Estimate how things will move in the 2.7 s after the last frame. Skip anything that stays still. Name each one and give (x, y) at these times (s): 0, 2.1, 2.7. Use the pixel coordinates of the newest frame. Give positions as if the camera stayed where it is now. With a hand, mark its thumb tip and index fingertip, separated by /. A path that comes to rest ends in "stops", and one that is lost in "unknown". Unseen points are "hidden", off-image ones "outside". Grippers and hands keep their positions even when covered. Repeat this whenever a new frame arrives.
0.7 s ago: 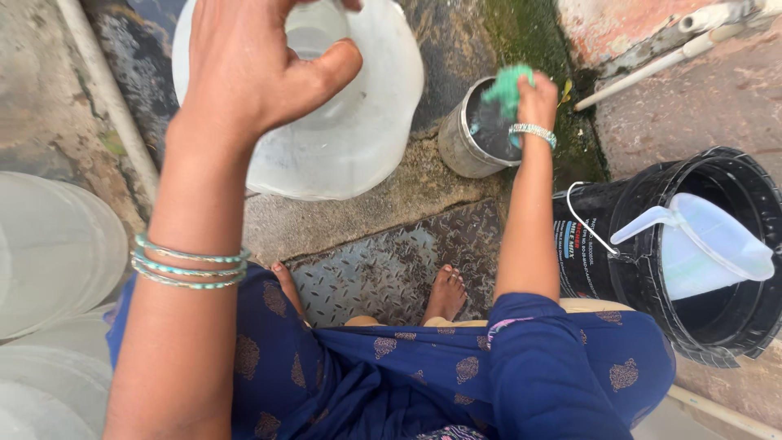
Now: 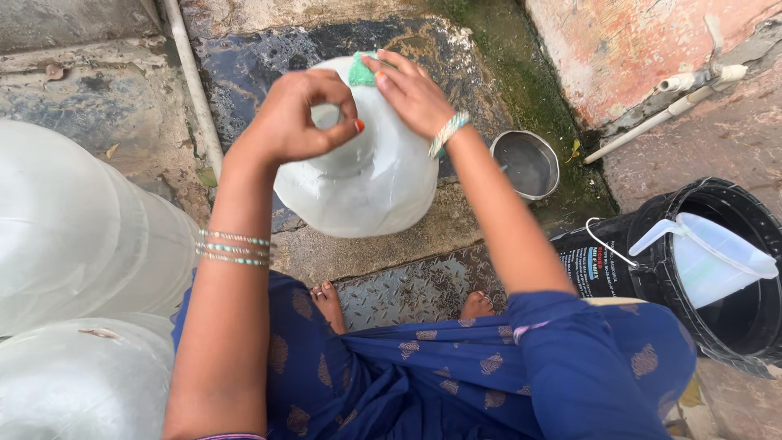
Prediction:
large translucent water jug: (357, 153) (371, 130) (314, 145)
green scrub pad: (363, 70) (382, 111) (366, 102)
left hand: (352, 120)/(345, 113) (343, 58)/(341, 48) (242, 110)/(227, 96)
right hand: (378, 83)/(366, 60) (362, 175)/(370, 126) (401, 121)/(379, 97)

